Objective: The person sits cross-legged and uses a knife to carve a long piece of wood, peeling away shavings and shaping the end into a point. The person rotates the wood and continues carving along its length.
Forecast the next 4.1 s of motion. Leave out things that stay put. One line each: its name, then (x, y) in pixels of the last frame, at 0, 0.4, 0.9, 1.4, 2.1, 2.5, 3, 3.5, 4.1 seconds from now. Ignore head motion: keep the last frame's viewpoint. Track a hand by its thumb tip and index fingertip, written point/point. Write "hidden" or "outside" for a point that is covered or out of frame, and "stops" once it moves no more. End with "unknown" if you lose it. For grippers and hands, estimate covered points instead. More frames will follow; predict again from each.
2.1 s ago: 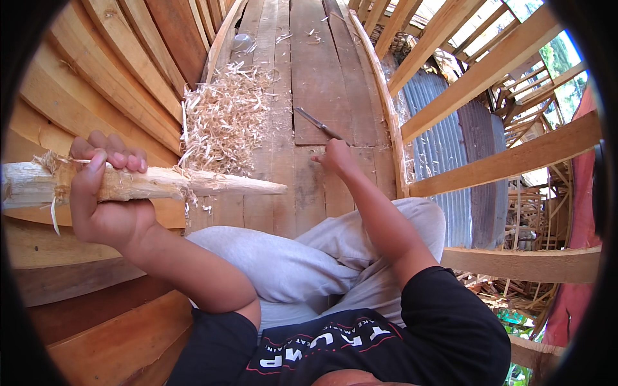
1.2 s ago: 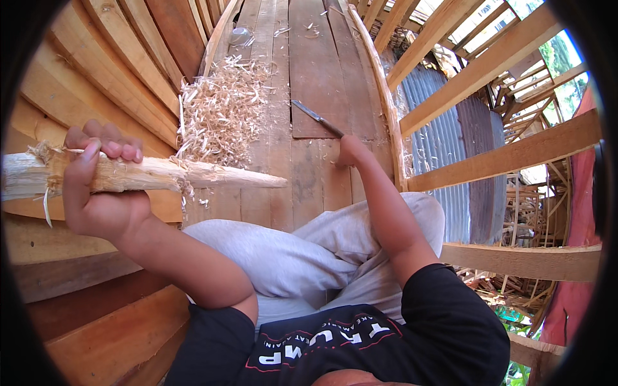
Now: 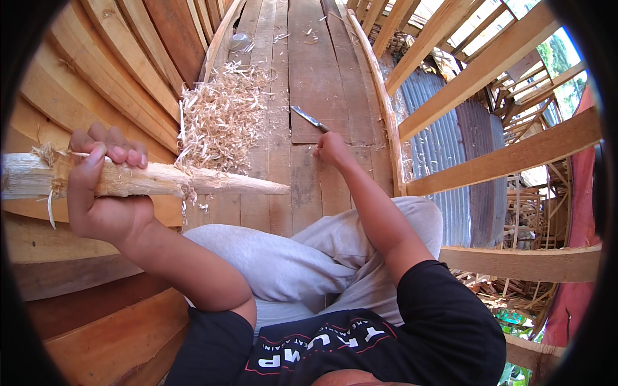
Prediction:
long carved wooden stick: (119, 178) (121, 176) (123, 173) (112, 175) (120, 143) (145, 101) (152, 97) (182, 92) (210, 105)
dark-handled carving knife: (317, 124) (317, 124) (317, 124) (317, 124) (318, 125) (331, 117) (331, 112) (298, 120) (302, 121)
right hand: (315, 154)/(322, 149) (309, 149)/(322, 149) (318, 144)/(322, 146) (331, 89)/(329, 97) (331, 144)/(339, 137) (337, 124)/(338, 136) (332, 130)/(336, 132) (303, 143)/(307, 138) (307, 132)/(309, 140)

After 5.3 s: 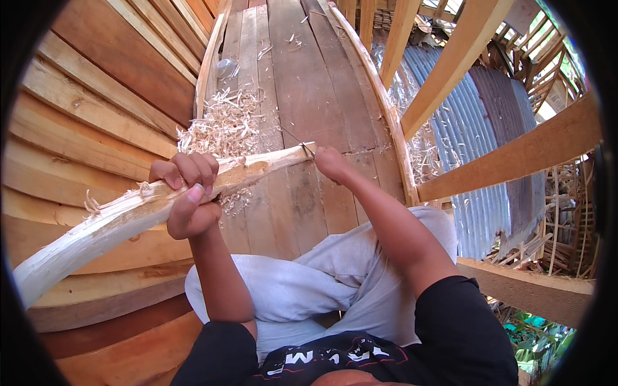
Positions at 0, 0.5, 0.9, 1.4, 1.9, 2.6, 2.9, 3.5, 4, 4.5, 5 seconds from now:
long carved wooden stick: (164, 196) (153, 185) (145, 191) (164, 207) (149, 213) (149, 211) (146, 210) (158, 202) (132, 171) (126, 145) (129, 185)
dark-handled carving knife: (304, 147) (263, 151) (258, 156) (261, 160) (266, 160) (266, 158) (268, 156) (265, 159) (273, 144) (274, 141) (279, 146)
left hand: (194, 193)/(175, 182) (179, 173)/(166, 166) (167, 169)/(168, 169) (165, 315)/(157, 278) (108, 307)/(86, 269) (110, 304)/(86, 270) (107, 297)/(83, 265) (74, 276)/(72, 259) (118, 191)/(95, 162) (170, 165)/(135, 130) (163, 153)/(157, 148)
right hand: (316, 152)/(320, 164) (271, 163)/(280, 147) (271, 170)/(269, 151) (276, 174)/(270, 157) (278, 174)/(271, 156) (279, 173)/(273, 155) (281, 172)/(274, 154) (275, 173)/(272, 156) (279, 159)/(278, 142) (275, 156)/(273, 140) (289, 147)/(295, 162)

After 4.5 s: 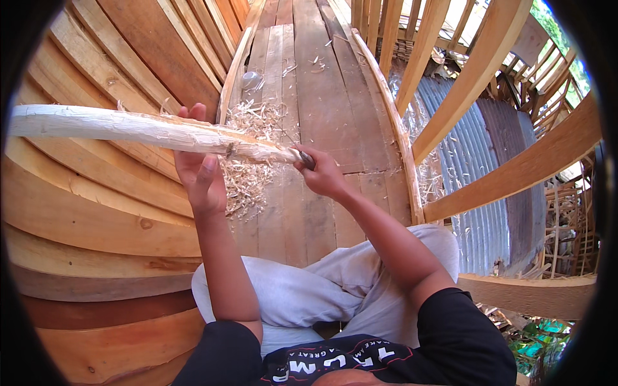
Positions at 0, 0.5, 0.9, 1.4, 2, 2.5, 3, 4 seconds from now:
long carved wooden stick: (159, 130) (161, 166) (180, 170) (185, 177) (184, 172) (189, 164) (185, 168) (177, 169)
dark-handled carving knife: (297, 152) (300, 158) (312, 167) (314, 168) (313, 168) (319, 167) (333, 174) (290, 167)
left hand: (209, 153)/(177, 115) (200, 142)/(195, 137) (223, 150)/(221, 161) (242, 165)/(234, 172) (233, 162)/(229, 153) (215, 152)/(223, 152) (218, 151)/(223, 156) (211, 157)/(213, 159)
right hand: (296, 166)/(295, 151) (309, 160)/(312, 175) (316, 165)/(321, 179) (327, 166)/(328, 175) (321, 162)/(325, 179) (323, 162)/(325, 180) (337, 168)/(340, 178) (307, 163)/(309, 178)

